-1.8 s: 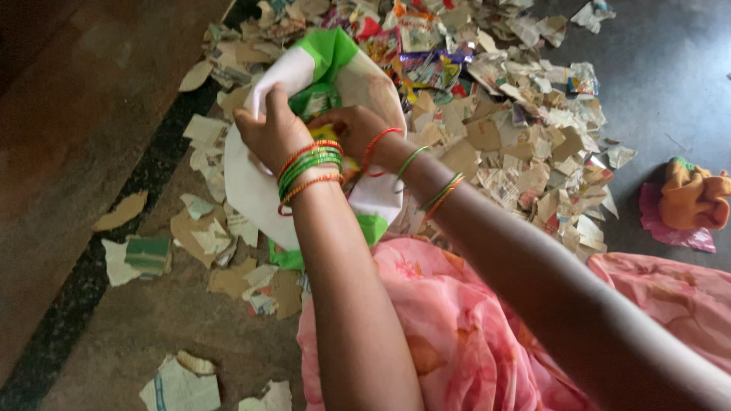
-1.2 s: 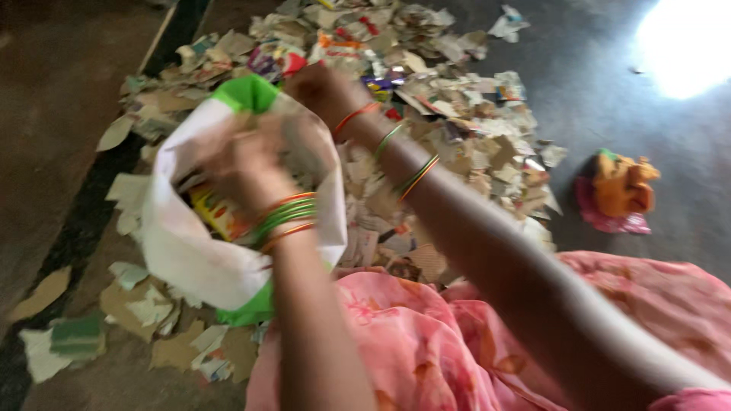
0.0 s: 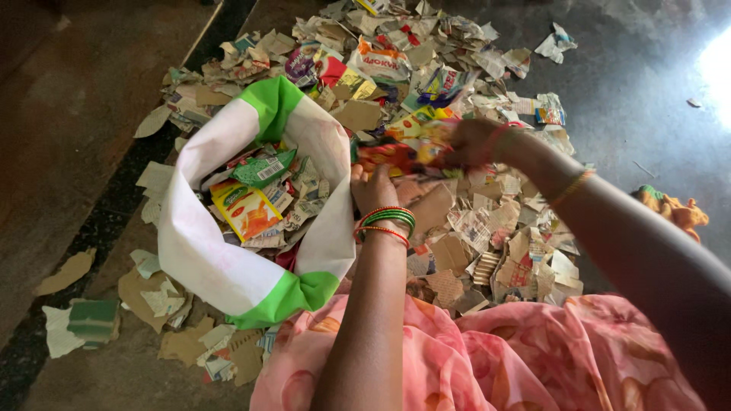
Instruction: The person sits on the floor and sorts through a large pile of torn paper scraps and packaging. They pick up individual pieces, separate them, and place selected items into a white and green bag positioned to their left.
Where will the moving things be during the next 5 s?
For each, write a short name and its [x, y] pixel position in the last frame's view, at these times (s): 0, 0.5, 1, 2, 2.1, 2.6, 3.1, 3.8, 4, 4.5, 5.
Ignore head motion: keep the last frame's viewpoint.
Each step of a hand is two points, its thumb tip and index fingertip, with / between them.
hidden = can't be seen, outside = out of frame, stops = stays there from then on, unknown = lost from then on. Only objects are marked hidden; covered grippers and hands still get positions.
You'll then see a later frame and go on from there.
red chilli snack packet: [391, 155] [404, 144] [388, 167] [435, 156] [430, 165] [434, 155] [426, 138] [431, 145] [431, 145] [432, 141] [422, 138]
pink and yellow Bhel packet: [432, 137] hidden hidden [530, 230] [530, 230] [530, 230] [538, 243] [562, 227] [577, 189] [557, 165] [640, 170]
left hand: [381, 164]/[359, 164] [395, 165]/[370, 162] [387, 173]/[372, 165] [423, 206]/[420, 186] [425, 205]/[411, 178] [438, 197]/[420, 179] [425, 175]/[391, 143] [417, 182]/[382, 164] [419, 183]/[385, 165] [430, 171]/[393, 149] [417, 187]/[393, 174]
right hand: [440, 164]/[462, 165] [394, 140]/[393, 94] [394, 177]/[387, 159] [537, 191]/[538, 176] [532, 201]/[533, 186] [522, 222]/[509, 193] [529, 227]/[519, 207] [530, 206]/[525, 199] [551, 174]/[546, 167] [519, 194]/[519, 192] [459, 238]/[469, 223]

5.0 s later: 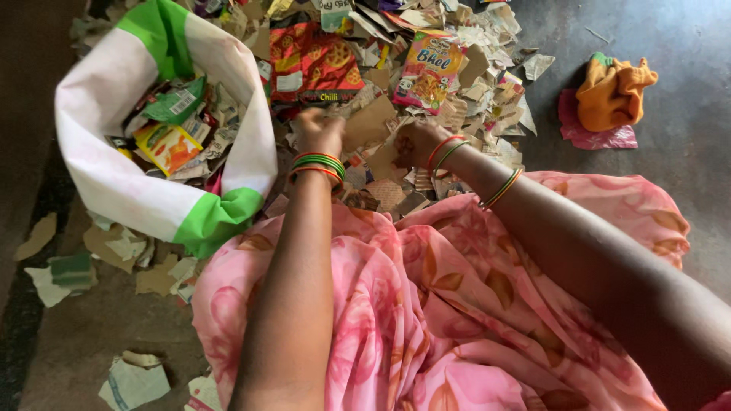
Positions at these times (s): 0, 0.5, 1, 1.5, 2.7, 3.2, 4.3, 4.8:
bunch of brown cardboard scraps: [386, 158] [411, 122] [412, 126] [418, 97] [432, 76] [426, 78] [412, 88] [200, 66]
bunch of printed paper scraps: hidden hidden hidden hidden [383, 167] [392, 160] [267, 47] [134, 91]
left hand: [343, 120]/[320, 111] [374, 181]/[354, 147] [370, 175]/[363, 161] [367, 135]/[363, 130] [381, 163]/[375, 138] [385, 173]/[378, 143] [260, 69]/[217, 38] [130, 103]/[80, 90]
right hand: [397, 165]/[406, 149] [422, 121]/[425, 108] [415, 132]/[404, 111] [417, 95]/[418, 87] [424, 79]/[441, 48] [422, 84]/[441, 53] [415, 91]/[445, 34] [216, 80]/[222, 40]

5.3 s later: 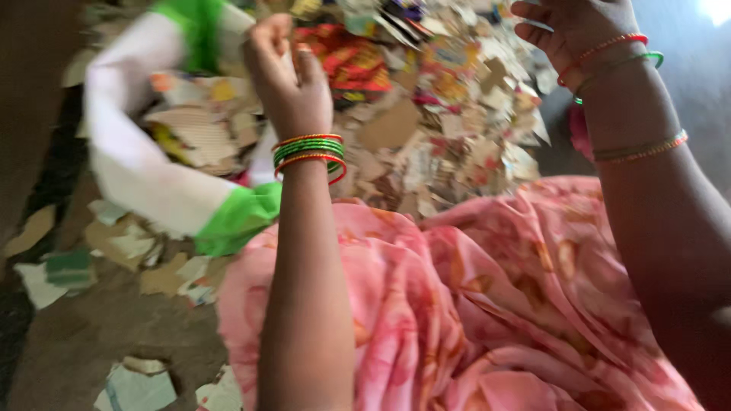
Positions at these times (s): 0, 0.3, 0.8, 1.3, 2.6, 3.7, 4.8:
white and green bag: [183, 123] [183, 123] [183, 123] [183, 123] [183, 123] [197, 119] [235, 107]
red chilli snack packet: [345, 59] [349, 51] [361, 49] [357, 59] [287, 46] [287, 46] [434, 60]
pink and yellow Bhel packet: [448, 71] [448, 71] [462, 65] [448, 76] [346, 30] hidden [209, 100]
left hand: [303, 49]/[283, 21] [381, 85]/[378, 69] [389, 95]/[385, 78] [389, 94]/[385, 80] [349, 53]/[313, 24] [158, 68]/[111, 62] [431, 89]/[409, 53]
right hand: outside [501, 54]/[501, 51] [472, 63]/[475, 61] [465, 67]/[468, 68] [382, 61]/[385, 37] [181, 106]/[159, 92] [468, 76]/[460, 60]

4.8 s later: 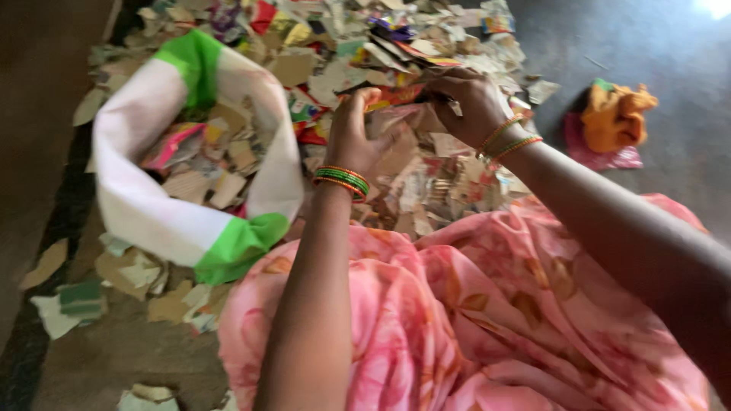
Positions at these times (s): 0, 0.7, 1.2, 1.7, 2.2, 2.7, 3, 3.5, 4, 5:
red chilli snack packet: [394, 100] [422, 96] [415, 100] [419, 75] [408, 94] [414, 122] [412, 124] [421, 122] [412, 133] [412, 127]
left hand: [402, 124]/[377, 91] [405, 124]/[391, 91] [393, 117]/[388, 101] [370, 105]/[348, 92] [375, 108]/[359, 112] [357, 128]/[354, 125] [351, 149]/[351, 145] [362, 113]/[360, 116] [398, 143]/[386, 121] [379, 140]/[374, 125]
right hand: [440, 108]/[430, 93] [435, 111]/[431, 92] [428, 115]/[425, 90] [461, 77]/[462, 60] [451, 95]/[449, 90] [451, 109]/[449, 99] [451, 105]/[455, 102] [452, 109]/[448, 107] [437, 107]/[438, 107] [435, 105]/[446, 81]

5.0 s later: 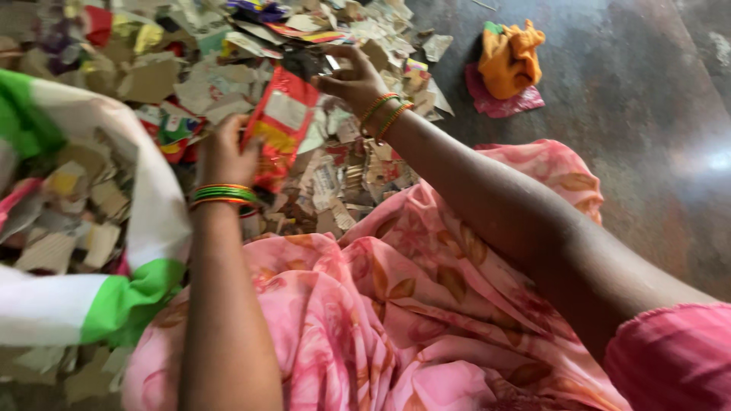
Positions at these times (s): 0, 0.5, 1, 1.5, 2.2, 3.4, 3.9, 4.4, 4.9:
white and green bag: [63, 208] [63, 208] [42, 221] [47, 214] [24, 247] outside stops
red chilli snack packet: [283, 120] [245, 94] [24, 160] hidden hidden hidden hidden hidden hidden
red Amrut tea packet: hidden hidden hidden hidden hidden [178, 114] [181, 115] [299, 94] [308, 90]
left hand: [263, 136]/[253, 121] [190, 100]/[160, 77] outside outside outside [227, 135]/[156, 106] [199, 131]/[191, 116] [283, 105]/[279, 84] [203, 124]/[192, 115]
right hand: [319, 84]/[326, 54] [261, 84]/[290, 41] [62, 163]/[15, 98] [120, 238]/[96, 224] [124, 179]/[88, 173] [340, 84]/[330, 80] [341, 89]/[332, 84] [324, 98]/[307, 62] [321, 78]/[322, 72]

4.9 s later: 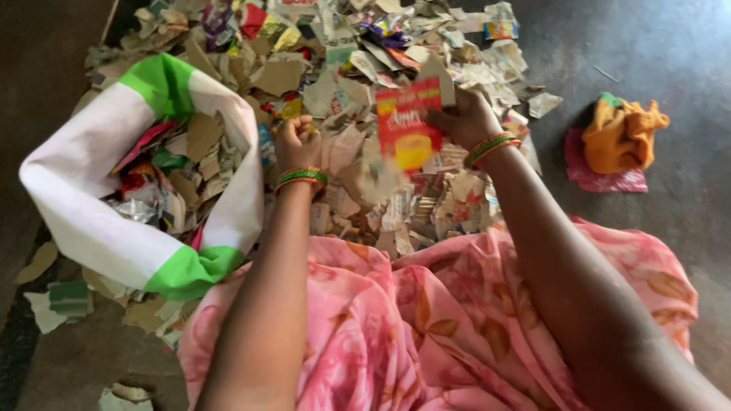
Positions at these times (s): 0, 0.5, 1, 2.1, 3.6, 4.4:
red Amrut tea packet: [410, 123] [415, 165] [415, 165] [415, 165] hidden hidden
yellow and silver foil wrapper: [288, 108] [288, 108] [300, 115] [418, 146] [385, 151] [321, 128]
left hand: [313, 131]/[306, 122] [300, 144]/[264, 121] [283, 114]/[285, 98] [383, 180]/[388, 141] [390, 160]/[379, 141] [202, 117]/[193, 106]
right hand: [426, 117]/[428, 111] [445, 119]/[450, 102] [446, 125]/[447, 110] [452, 99]/[453, 92] [389, 160]/[381, 138] [327, 126]/[329, 112]

